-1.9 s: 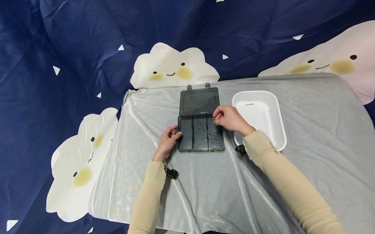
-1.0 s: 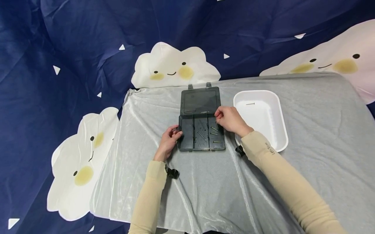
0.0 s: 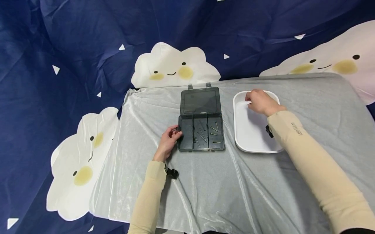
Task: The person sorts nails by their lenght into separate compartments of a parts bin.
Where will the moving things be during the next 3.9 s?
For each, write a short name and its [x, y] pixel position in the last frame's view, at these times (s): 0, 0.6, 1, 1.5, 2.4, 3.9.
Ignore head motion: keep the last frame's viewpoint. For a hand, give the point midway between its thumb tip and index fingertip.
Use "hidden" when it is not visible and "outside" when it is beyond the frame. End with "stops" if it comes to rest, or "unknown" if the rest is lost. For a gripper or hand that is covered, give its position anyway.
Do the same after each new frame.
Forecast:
long metal nail: [249, 104] [247, 105] [247, 108] [247, 111] [249, 116] [251, 116]
right hand: [253, 103] [253, 107] [252, 110] [254, 112] [255, 117] [256, 115]

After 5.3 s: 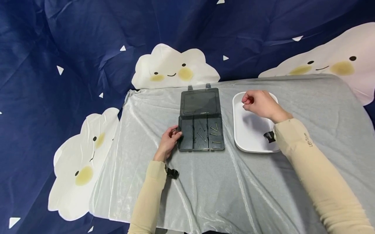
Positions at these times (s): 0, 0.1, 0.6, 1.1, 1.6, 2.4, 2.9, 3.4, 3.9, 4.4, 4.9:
long metal nail: [244, 103] [243, 103] [236, 104] [227, 108] [218, 113] [212, 116] [210, 118] [210, 123] [210, 123] [210, 123] hidden
left hand: [185, 129] [185, 129] [185, 129] [185, 129] [185, 129] [185, 129] [185, 129] [185, 129] [185, 129] [180, 119] [184, 114]
right hand: [249, 105] [248, 104] [242, 104] [232, 109] [223, 113] [217, 116] [217, 117] [216, 114] [221, 99] [225, 106] [225, 110]

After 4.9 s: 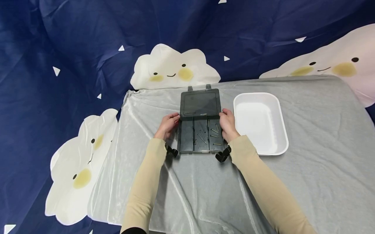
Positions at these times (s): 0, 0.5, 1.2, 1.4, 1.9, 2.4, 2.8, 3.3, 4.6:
dark translucent parts bin's hinged lid: [200, 103] [200, 103] [199, 98] [199, 97] [198, 97] [198, 98] [198, 107] [198, 112] [200, 127]
left hand: [184, 115] [185, 114] [184, 113] [184, 113] [184, 113] [183, 106] [181, 104] [179, 111] [187, 138]
right hand: [226, 111] [226, 111] [224, 108] [225, 107] [225, 103] [225, 96] [225, 98] [225, 107] [220, 136]

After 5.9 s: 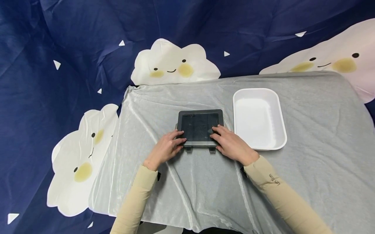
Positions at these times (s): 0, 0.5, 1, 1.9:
left hand: [188, 143] [190, 145] [194, 143] [196, 141]

